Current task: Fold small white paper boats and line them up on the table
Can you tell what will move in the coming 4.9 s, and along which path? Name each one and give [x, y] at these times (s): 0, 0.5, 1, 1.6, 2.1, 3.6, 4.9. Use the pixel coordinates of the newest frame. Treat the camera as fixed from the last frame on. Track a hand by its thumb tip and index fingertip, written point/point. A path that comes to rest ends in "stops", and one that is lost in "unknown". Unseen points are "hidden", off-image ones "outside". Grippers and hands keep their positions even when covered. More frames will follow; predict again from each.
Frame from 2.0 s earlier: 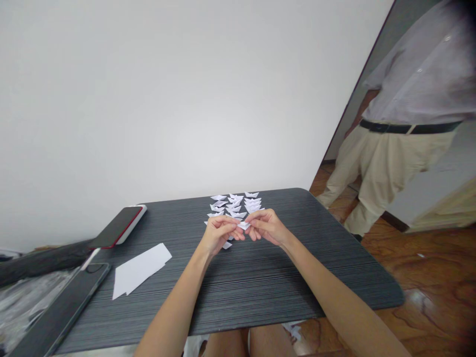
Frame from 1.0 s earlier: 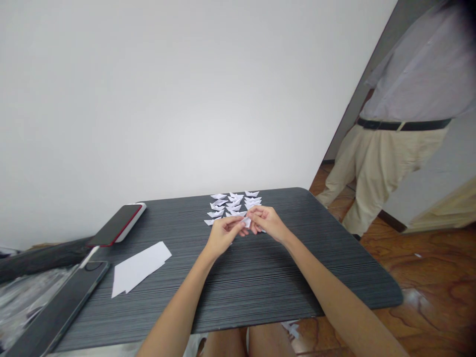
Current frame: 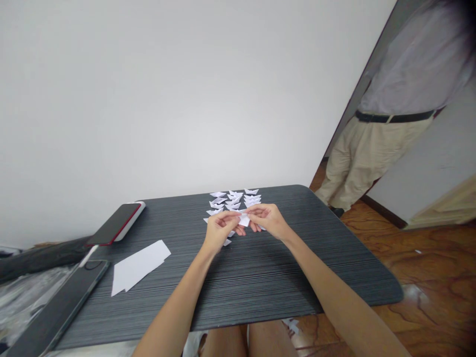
left hand: [241, 218]/[242, 216] [241, 217]/[241, 218] [242, 218]/[241, 218] [238, 222]/[241, 219] [242, 222]/[244, 218] [236, 221]/[236, 228] [243, 224]/[245, 219]
right hand: [246, 216]/[243, 215] [244, 215]/[244, 220] [244, 218]/[241, 217] [249, 223]/[243, 219] [249, 225]/[244, 224] [245, 219]/[245, 225] [241, 222]/[237, 213]

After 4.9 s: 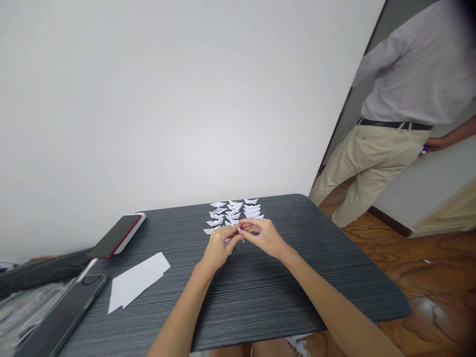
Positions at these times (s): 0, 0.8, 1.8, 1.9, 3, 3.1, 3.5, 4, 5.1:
left hand: [243, 235]/[245, 230] [238, 228]/[241, 221] [244, 234]/[242, 239] [244, 234]/[240, 239] [237, 229]/[240, 230] [238, 230]/[240, 232] [233, 227]/[235, 229] [230, 225]/[231, 219] [237, 229]/[236, 220]
right hand: [241, 233]/[237, 223] [242, 228]/[239, 224] [241, 230]/[240, 232] [241, 230]/[240, 233] [240, 230]/[238, 229] [241, 229]/[239, 231] [243, 225]/[241, 228] [250, 223]/[245, 224] [244, 229]/[241, 223]

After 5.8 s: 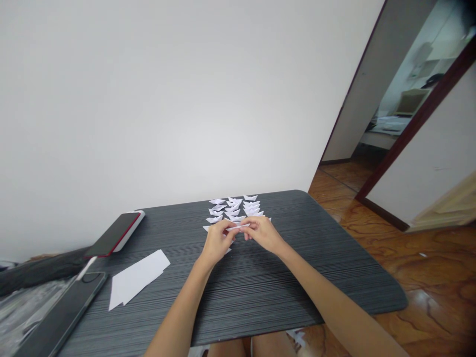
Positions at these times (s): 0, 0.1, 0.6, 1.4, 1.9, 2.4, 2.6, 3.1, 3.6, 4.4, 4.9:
white paper boat: [238, 227] [238, 228] [235, 232] [240, 228] [237, 225] [223, 224] [219, 235] [222, 229] [225, 232] hidden hidden
white paper sheet: [139, 275] [139, 275] [139, 275] [139, 275] [139, 275] [139, 275] [139, 275] [148, 269] [145, 269] [136, 278] [136, 278]
left hand: [239, 229]/[239, 231] [239, 230]/[240, 234] [245, 232]/[241, 223] [238, 227]/[240, 234] [232, 226]/[236, 226] [178, 225]/[183, 223] [174, 238]/[179, 236] [153, 287]/[155, 269] [145, 283]/[150, 278] [202, 240]/[206, 235] [200, 239]/[203, 230]
right hand: [240, 229]/[238, 230] [239, 230]/[239, 231] [240, 232]/[240, 225] [243, 227]/[245, 231] [247, 225]/[240, 232] [230, 223]/[229, 226] [214, 233]/[215, 234] [216, 229]/[216, 228] [229, 229]/[229, 229] [217, 231]/[214, 231] [213, 236]/[213, 238]

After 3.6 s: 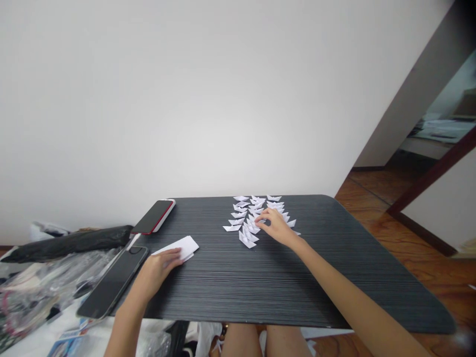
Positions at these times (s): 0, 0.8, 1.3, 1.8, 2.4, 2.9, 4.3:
left hand: [182, 260]/[184, 256] [230, 231]/[233, 227] [229, 229]/[231, 222] [229, 230]/[232, 228] [230, 227]/[230, 224] [231, 228]/[230, 226] [228, 228]/[230, 228]
right hand: [257, 223]/[256, 223] [244, 224]/[241, 224] [241, 228]/[241, 230] [241, 230]/[242, 234] [242, 225]/[237, 224] [243, 229]/[240, 231] [247, 219]/[245, 218]

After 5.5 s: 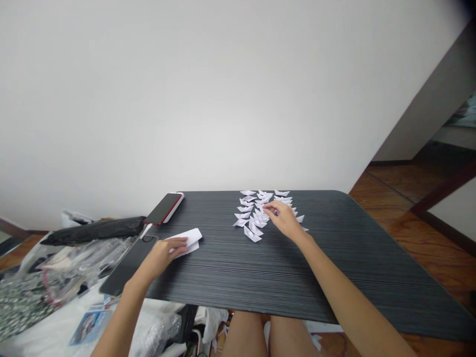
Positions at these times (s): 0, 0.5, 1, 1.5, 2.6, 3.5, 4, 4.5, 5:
white paper sheet: [186, 239] [195, 239] [208, 236] [210, 234] [165, 207] [269, 202] [268, 210] [275, 214] [276, 214]
white paper sheet: hidden hidden [210, 241] [211, 240] [185, 244] stops
left hand: [187, 249]/[190, 245] [187, 253]/[194, 245] [207, 250]/[211, 244] [208, 247]/[211, 241] [163, 219]/[158, 213] [256, 190]/[269, 199] [261, 209]/[263, 200] [269, 210]/[269, 208] [270, 209]/[268, 208]
right hand: [265, 210]/[262, 209] [210, 235]/[208, 247] [214, 240]/[210, 242] [215, 239]/[210, 240] [199, 247]/[201, 237] [280, 199]/[268, 191] [274, 208]/[268, 195] [276, 204]/[278, 205] [277, 204]/[280, 204]

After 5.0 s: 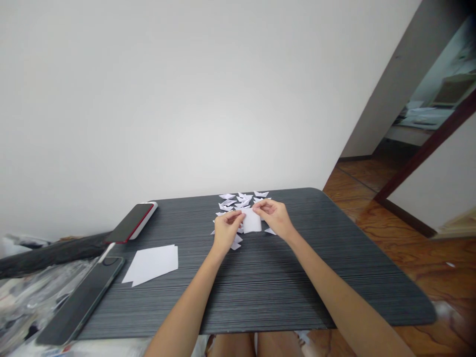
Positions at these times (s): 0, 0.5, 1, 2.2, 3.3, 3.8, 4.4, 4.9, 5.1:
left hand: [246, 215]/[245, 213] [247, 215]/[245, 213] [245, 215]/[245, 217] [240, 212]/[240, 212] [242, 220]/[246, 220] [256, 225]/[257, 214] [253, 219]/[251, 211] stops
right hand: [253, 209]/[256, 209] [253, 210]/[256, 209] [252, 213]/[254, 216] [252, 219]/[256, 224] [262, 217]/[257, 217] [257, 212]/[253, 213] [254, 215]/[254, 215] stops

